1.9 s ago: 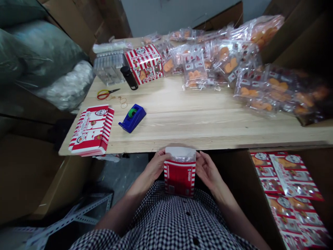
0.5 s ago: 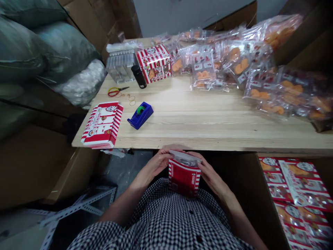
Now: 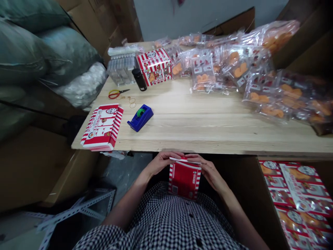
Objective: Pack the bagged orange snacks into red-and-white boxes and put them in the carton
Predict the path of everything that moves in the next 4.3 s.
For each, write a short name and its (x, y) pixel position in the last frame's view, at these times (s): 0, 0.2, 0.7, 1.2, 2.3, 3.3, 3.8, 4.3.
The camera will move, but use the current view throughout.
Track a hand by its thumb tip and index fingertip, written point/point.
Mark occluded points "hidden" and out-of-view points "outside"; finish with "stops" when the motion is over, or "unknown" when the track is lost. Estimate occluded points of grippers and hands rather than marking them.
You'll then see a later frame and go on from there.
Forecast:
red-and-white snack box: (185, 178) (184, 176) (186, 177) (185, 175) (185, 178) (192, 170) (189, 138) (179, 140)
left hand: (177, 161)/(180, 159) (177, 159)/(181, 156) (179, 154)/(184, 152) (182, 155)/(187, 152) (178, 166)/(186, 156) (134, 120)/(133, 123) (128, 124)/(130, 128) (152, 129)/(154, 127)
right hand: (197, 163)/(189, 160) (193, 165)/(188, 158) (198, 158)/(192, 156) (195, 156)/(190, 150) (195, 164)/(188, 157) (202, 159)/(199, 154) (203, 132)/(202, 125) (190, 138)/(184, 133)

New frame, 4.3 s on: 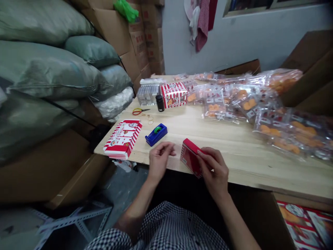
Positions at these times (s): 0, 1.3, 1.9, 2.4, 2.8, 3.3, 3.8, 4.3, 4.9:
red-and-white snack box: (192, 158) (299, 185) outside hidden hidden hidden hidden outside outside
red-and-white snack box: (123, 137) (123, 137) hidden hidden hidden (140, 126) (193, 176) (194, 176) (204, 156)
left hand: (170, 145)/(171, 143) (239, 203)/(270, 207) (210, 160)/(210, 146) unknown
right hand: (202, 158)/(197, 152) (320, 221)/(305, 207) outside unknown

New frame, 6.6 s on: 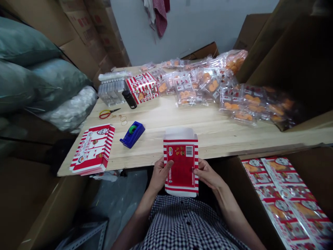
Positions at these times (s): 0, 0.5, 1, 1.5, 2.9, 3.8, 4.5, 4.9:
red-and-white snack box: (181, 164) (188, 172) (186, 171) (183, 172) (182, 184) (186, 187) stops
left hand: (173, 161)/(175, 158) (176, 161)/(180, 156) (183, 171)/(184, 166) (171, 160)/(168, 148) (170, 156)/(169, 150) (180, 164)/(182, 161) stops
right hand: (192, 172)/(186, 160) (205, 169)/(193, 159) (197, 170)/(190, 162) (191, 169)/(187, 164) (190, 155)/(189, 147) (191, 164)/(187, 160) (190, 162)/(187, 163) (192, 164)/(186, 164)

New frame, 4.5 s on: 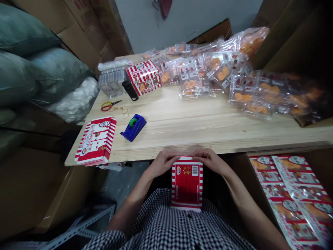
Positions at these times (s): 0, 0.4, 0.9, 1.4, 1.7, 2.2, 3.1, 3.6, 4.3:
red-and-white snack box: (187, 183) (187, 184) (188, 186) (188, 188) (188, 175) (177, 150) (170, 150) (171, 144) (179, 158)
left hand: (180, 158)/(186, 156) (180, 160)/(185, 156) (181, 168)/(188, 159) (148, 140)/(148, 133) (125, 130)/(124, 133) (120, 132)/(123, 133) (167, 148)/(159, 131) (170, 141)/(157, 128) (179, 144)/(183, 137)
right hand: (192, 159)/(188, 159) (194, 161)/(188, 161) (198, 167)/(190, 161) (195, 165)/(189, 164) (207, 157)/(202, 151) (192, 146)/(184, 139) (180, 150)/(175, 141) (180, 147)/(170, 138) (200, 137)/(200, 136)

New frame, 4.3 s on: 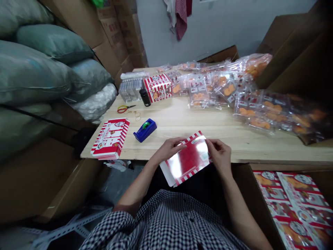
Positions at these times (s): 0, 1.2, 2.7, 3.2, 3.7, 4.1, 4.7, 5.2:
red-and-white snack box: (186, 159) (186, 149) (182, 141) (182, 141) (186, 144) (187, 147) (189, 148) (190, 148)
clear bag of orange snacks: (248, 105) (248, 105) (209, 119) (143, 142) (149, 149) (155, 151) (153, 153) (161, 147)
left hand: (187, 146)/(190, 141) (183, 153)/(191, 146) unknown
right hand: (206, 142)/(205, 141) (202, 154)/(202, 147) (230, 117)/(229, 119) (184, 145)/(185, 126) (180, 155)/(174, 133) (182, 159)/(174, 136) (184, 161)/(175, 137) (183, 158)/(177, 135)

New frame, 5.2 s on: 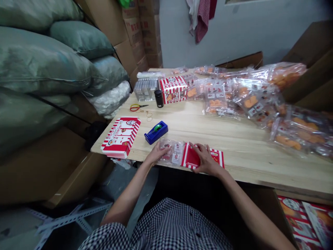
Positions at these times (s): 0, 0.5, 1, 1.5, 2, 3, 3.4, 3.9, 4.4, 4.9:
red-and-white snack box: (203, 158) (196, 155) (202, 151) (206, 154) (200, 172) (189, 205) (188, 204) (187, 217) stops
clear bag of orange snacks: (172, 153) (185, 150) (205, 146) (213, 155) (206, 170) (192, 189) hidden hidden hidden hidden
left hand: (170, 148)/(168, 142) (183, 147)/(187, 140) (200, 155)/(202, 145) (199, 153)/(201, 149) (180, 161)/(194, 158) (183, 186)/(188, 180) (180, 178)/(187, 175) (180, 183)/(186, 182) (181, 187)/(188, 188) (188, 189)/(194, 186)
right hand: (194, 168)/(191, 143) (184, 166)/(194, 139) (199, 159)/(230, 144) (223, 154)/(222, 159) (219, 169)/(217, 164) (204, 191)/(202, 185) (202, 181)/(200, 180) (205, 192)/(198, 186) (203, 198)/(199, 195) (200, 192)/(195, 187)

